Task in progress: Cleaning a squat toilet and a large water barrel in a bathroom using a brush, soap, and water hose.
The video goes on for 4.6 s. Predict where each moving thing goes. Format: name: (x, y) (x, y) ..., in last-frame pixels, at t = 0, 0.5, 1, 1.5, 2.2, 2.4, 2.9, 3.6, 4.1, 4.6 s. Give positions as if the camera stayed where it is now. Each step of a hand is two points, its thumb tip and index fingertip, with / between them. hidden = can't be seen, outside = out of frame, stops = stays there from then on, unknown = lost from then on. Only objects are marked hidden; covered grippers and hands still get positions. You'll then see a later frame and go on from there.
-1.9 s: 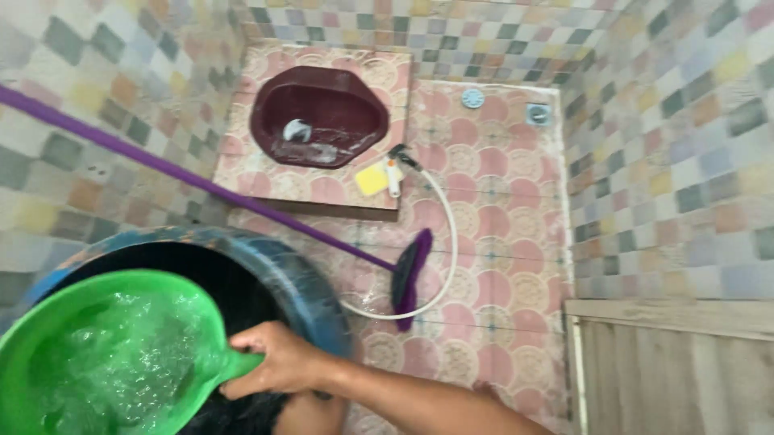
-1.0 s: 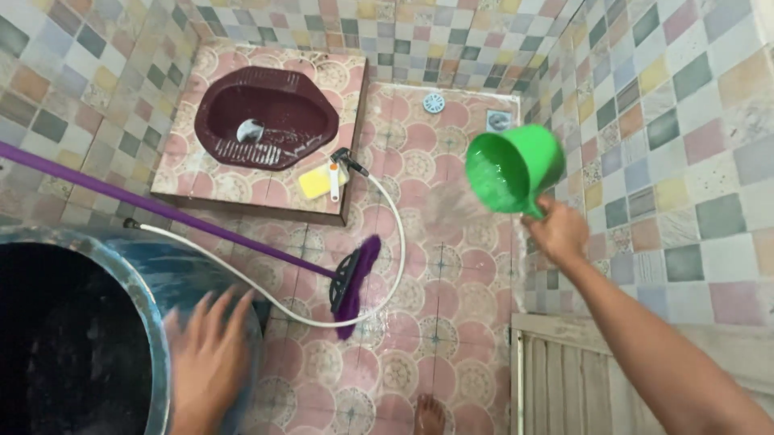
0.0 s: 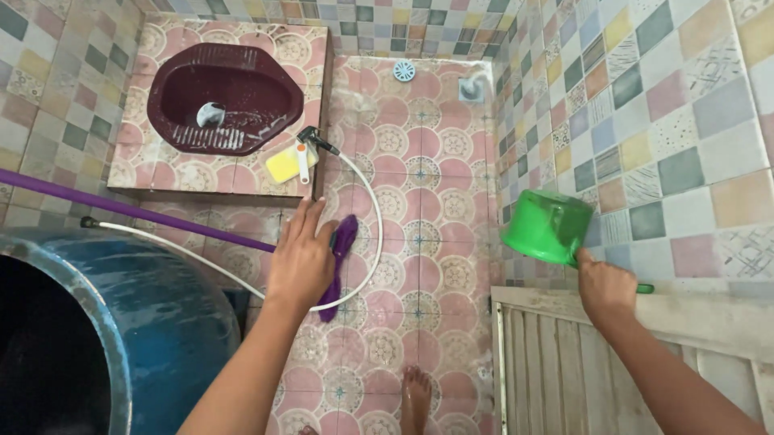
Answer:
green plastic water dipper: (548, 227) (555, 254) (259, 205) (127, 311) outside outside (92, 90) (191, 24) outside outside
left hand: (323, 249)/(331, 223) (285, 270)/(287, 242) (194, 327)/(166, 284) (153, 305)/(100, 274) (166, 296)/(116, 274) (156, 295)/(108, 268) (89, 217)/(6, 187) (86, 208)/(28, 197) (84, 210)/(26, 199) (66, 229)/outside
right hand: (591, 266)/(588, 267) (607, 300)/(594, 284) (313, 256)/(322, 225) (129, 331)/(129, 324) outside outside (161, 91)/(165, 87) (209, 52)/(221, 50) (108, 13)/outside (23, 307)/(8, 303)

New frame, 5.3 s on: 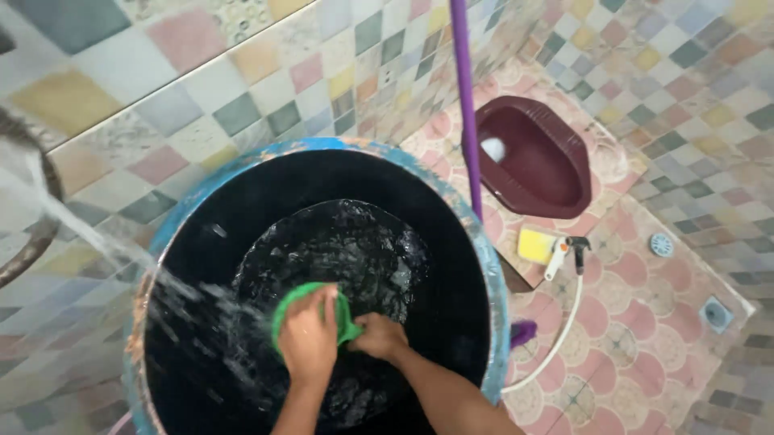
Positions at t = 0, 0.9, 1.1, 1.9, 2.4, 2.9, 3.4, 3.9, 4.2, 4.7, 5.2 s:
green plastic water dipper: (312, 314) (599, 181) (560, 161) (743, 125) outside (367, 200) (381, 303) (305, 330) (334, 308) (633, 357) (592, 251)
left hand: (331, 295)/(329, 289) (468, 211)/(410, 204) (482, 225)/(431, 198) (477, 215)/(437, 204) (474, 215)/(433, 201) (462, 243)/(418, 230) (371, 358)/(369, 359) (317, 360)/(314, 359) (243, 400)/(253, 402) (532, 314)/(519, 273) (544, 322)/(552, 294)
right hand: (350, 350)/(355, 332) (661, 228)/(659, 229) (577, 182)/(582, 186) (706, 143)/(708, 145) outside (442, 265)/(432, 245) (393, 331)/(396, 328) (358, 349)/(358, 331) (407, 350)/(409, 329) (733, 426)/(720, 395) (622, 302)/(622, 283)

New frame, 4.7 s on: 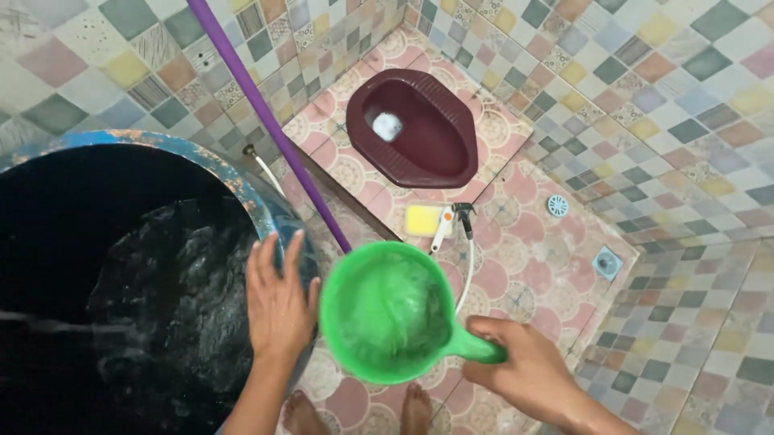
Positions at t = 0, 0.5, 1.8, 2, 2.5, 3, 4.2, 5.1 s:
green plastic water dipper: (387, 313) (392, 208) (425, 186) (428, 193) (198, 230) (159, 253) (42, 321) (495, 401)
left hand: (308, 280)/(286, 239) (325, 287)/(335, 256) (340, 281)/(338, 256) (340, 282)/(340, 260) (332, 285)/(333, 259) (331, 284)/(336, 259) (325, 288)/(336, 268) (320, 284)/(326, 261)
right hand: (461, 370)/(464, 341) (419, 257)/(427, 238) (463, 232)/(462, 218) (483, 252)/(470, 231) (341, 310)/(319, 280) (177, 293)/(188, 290) (136, 367)/(161, 345) outside

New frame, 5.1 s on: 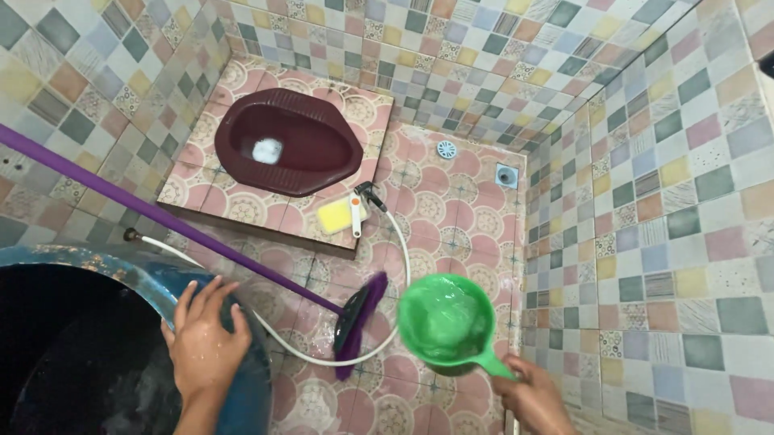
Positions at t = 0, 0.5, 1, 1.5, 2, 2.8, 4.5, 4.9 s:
green plastic water dipper: (446, 323) (473, 219) (510, 273) (504, 262) (549, 183) (89, 393) outside (485, 398)
left hand: (236, 309)/(231, 287) (242, 309)/(240, 287) (244, 305)/(241, 284) (245, 302)/(243, 281) (244, 302)/(240, 280) outside unknown
right hand: (492, 378)/(491, 365) (477, 238)/(484, 243) (525, 288)/(524, 291) (485, 278)/(487, 280) (494, 228)/(510, 216) outside/(128, 426) outside (498, 402)/(503, 410)

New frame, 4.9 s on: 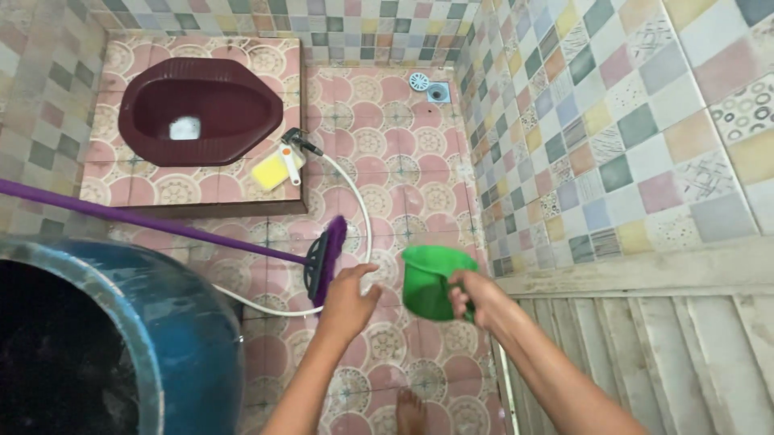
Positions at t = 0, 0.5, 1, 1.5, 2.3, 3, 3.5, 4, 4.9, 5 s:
green plastic water dipper: (438, 282) (458, 279) (444, 249) (459, 246) (404, 117) (31, 397) (81, 418) outside outside outside
left hand: (375, 287)/(371, 264) (393, 303)/(391, 287) (396, 278)/(394, 251) (316, 287)/(326, 264) (202, 324)/(206, 302) outside outside outside outside outside
right hand: (451, 281)/(456, 286) (485, 319)/(483, 325) (443, 251)/(446, 251) (483, 252)/(479, 256) (361, 220)/(371, 199) (73, 427)/(78, 411) (118, 423)/(130, 408) outside outside outside

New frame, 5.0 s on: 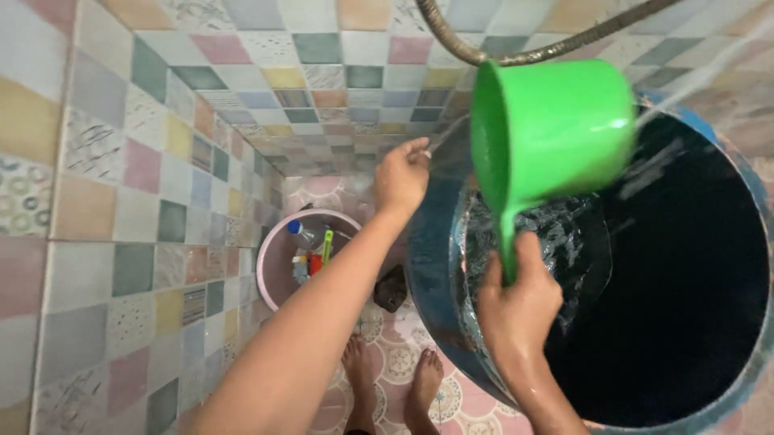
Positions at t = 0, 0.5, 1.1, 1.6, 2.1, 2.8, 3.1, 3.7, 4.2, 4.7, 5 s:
green plastic water dipper: (553, 133) (550, 251) (482, 236) (522, 355) outside (744, 408) (686, 338) (655, 296) (655, 296) hidden hidden
left hand: (424, 151)/(423, 138) (461, 221)/(468, 169) (458, 209)/(478, 189) (490, 287)/(509, 258) outside outside outside outside outside outside outside
right hand: (498, 253)/(512, 251) (535, 287)/(541, 290) (511, 290)/(512, 281) outside outside outside outside outside outside (765, 434)/outside (738, 394)/(723, 397)

